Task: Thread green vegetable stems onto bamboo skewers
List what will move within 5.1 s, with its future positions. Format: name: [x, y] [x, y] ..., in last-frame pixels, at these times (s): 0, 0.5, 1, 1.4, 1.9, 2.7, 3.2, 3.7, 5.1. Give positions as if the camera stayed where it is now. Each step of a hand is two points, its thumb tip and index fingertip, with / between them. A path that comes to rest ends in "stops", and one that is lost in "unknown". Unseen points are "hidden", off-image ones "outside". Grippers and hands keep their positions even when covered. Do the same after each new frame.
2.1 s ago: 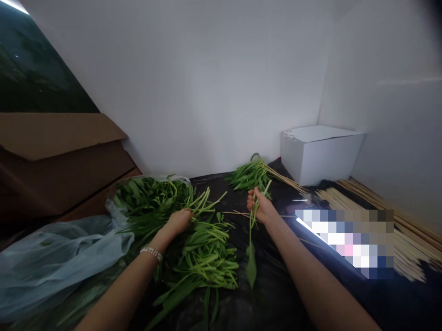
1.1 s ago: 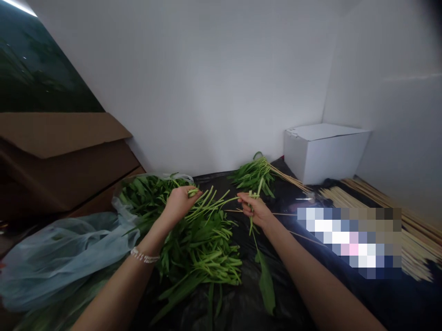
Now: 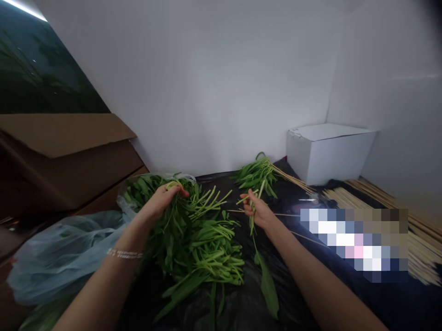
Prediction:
bunch of green vegetable stems: [252, 208] [250, 209] [247, 216] [252, 214] stops
leafy water spinach stalk: hidden [199, 209] [203, 202] [218, 207] [218, 207] [217, 205] [213, 205] [222, 204] hidden
left hand: [182, 188]/[184, 193] [198, 212]/[197, 213] [204, 203]/[204, 204] [209, 201]/[210, 191] [212, 201]/[210, 204] [213, 208]/[214, 211] [190, 187]/[192, 191] unknown
right hand: [247, 189]/[243, 196] [241, 195]/[242, 199] [230, 208]/[228, 205] [239, 198]/[238, 197] [241, 196]/[240, 196] [240, 195]/[241, 196] [241, 194]/[243, 197] [234, 199]/[236, 203] [244, 196]/[246, 202]

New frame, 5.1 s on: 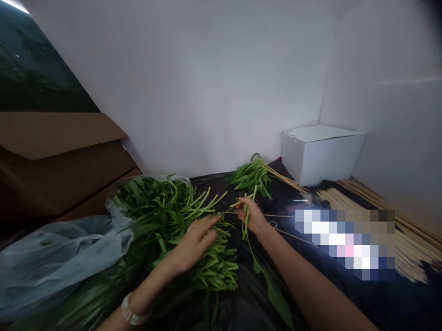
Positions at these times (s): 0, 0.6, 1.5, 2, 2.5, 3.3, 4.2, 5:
leafy water spinach stalk: hidden [191, 211] [212, 210] [211, 210] [210, 212] [201, 212] [215, 208] [215, 204]
left hand: [217, 234]/[220, 220] [190, 217]/[189, 216] [187, 196]/[188, 191] [204, 214]/[206, 211] [202, 215]/[205, 216] unknown
right hand: [239, 197]/[241, 203] [237, 202]/[237, 203] [236, 195]/[239, 203] [236, 195]/[238, 202] [233, 198]/[235, 202] [232, 200]/[231, 198] [233, 196]/[234, 198] [231, 198]/[234, 206]

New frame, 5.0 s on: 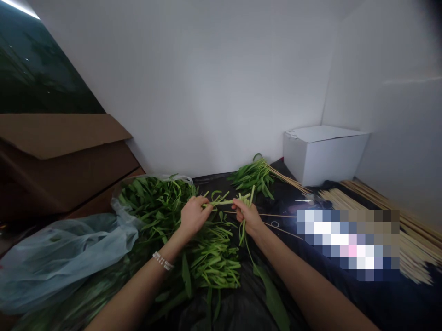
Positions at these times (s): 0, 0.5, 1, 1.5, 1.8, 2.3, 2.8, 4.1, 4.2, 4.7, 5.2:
leafy water spinach stalk: hidden hidden hidden [191, 198] [165, 167] [223, 197] [216, 196] [214, 201] [216, 201] [222, 200] [220, 201]
left hand: [209, 204]/[209, 209] [202, 215]/[201, 208] [205, 207]/[207, 207] [193, 199]/[194, 200] [163, 165]/[163, 162] [218, 195]/[219, 183] [196, 192]/[195, 194] [196, 189]/[195, 188] [210, 198]/[207, 196] [218, 204]/[217, 205] [212, 201]/[211, 208]
right hand: [233, 198]/[236, 206] [245, 192]/[247, 197] [246, 198]/[247, 199] [235, 202]/[235, 204] [236, 201]/[236, 202] [239, 194]/[243, 197] [242, 193]/[246, 195] [237, 199]/[238, 198] [236, 199]/[238, 198] stops

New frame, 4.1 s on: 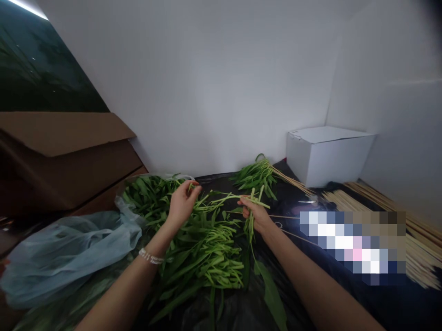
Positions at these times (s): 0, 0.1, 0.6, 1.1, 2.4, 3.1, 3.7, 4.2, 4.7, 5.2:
leafy water spinach stalk: hidden hidden hidden hidden [199, 202] [195, 182] [223, 207] [215, 212] [217, 212] [213, 210]
left hand: [200, 189]/[199, 187] [214, 198]/[211, 195] [221, 204]/[220, 205] [216, 200]/[214, 208] [201, 202]/[201, 204] [197, 182]/[197, 178] [230, 213]/[235, 206] [198, 206]/[199, 204] [206, 214]/[210, 212] [198, 209]/[201, 211]

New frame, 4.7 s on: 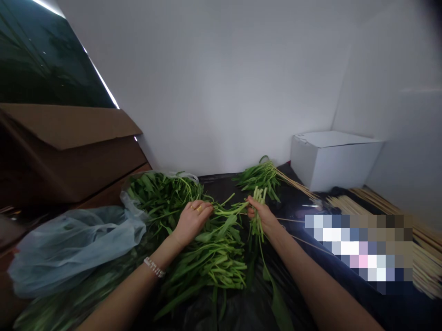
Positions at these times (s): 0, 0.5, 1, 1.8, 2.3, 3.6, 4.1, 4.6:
leafy water spinach stalk: [221, 211] [218, 209] [213, 207] [224, 211] [223, 202] [229, 203] [229, 204] [226, 198]
left hand: [210, 213]/[214, 211] [202, 208]/[205, 209] [189, 186]/[183, 178] [214, 211]/[215, 215] [211, 199]/[213, 201] [226, 205]/[227, 203] [221, 209]/[222, 210] [189, 188]/[191, 193]
right hand: [247, 196]/[248, 201] [242, 200]/[246, 202] [244, 198]/[246, 199] [241, 201]/[242, 201] [238, 202]/[238, 200] [244, 199]/[242, 197] [247, 197]/[247, 196] [251, 194]/[254, 197]

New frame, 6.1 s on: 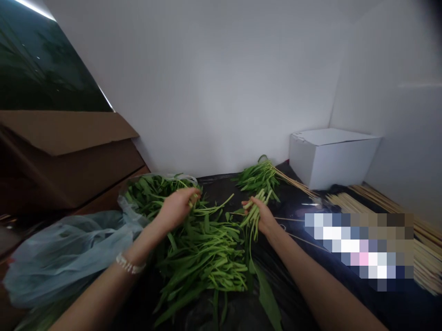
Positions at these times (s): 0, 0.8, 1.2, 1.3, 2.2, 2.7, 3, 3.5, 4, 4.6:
leafy water spinach stalk: [214, 209] [215, 207] [189, 176] [194, 180] [222, 209] [209, 209] [213, 209] [216, 210] [213, 203] [225, 208]
left hand: [201, 198]/[202, 197] [215, 209]/[215, 209] [186, 159]/[188, 160] [189, 154]/[189, 157] [233, 209]/[240, 204] [197, 206]/[198, 204] [210, 213]/[209, 212] [209, 213]/[212, 214] [177, 191]/[179, 192] [223, 210]/[225, 208]
right hand: [250, 196]/[251, 200] [247, 200]/[249, 201] [247, 201]/[249, 201] [247, 201]/[249, 201] [244, 197]/[246, 200] [245, 198]/[245, 199] [244, 199]/[245, 199] [243, 199]/[245, 201] [246, 198]/[247, 199] [240, 202]/[241, 202]

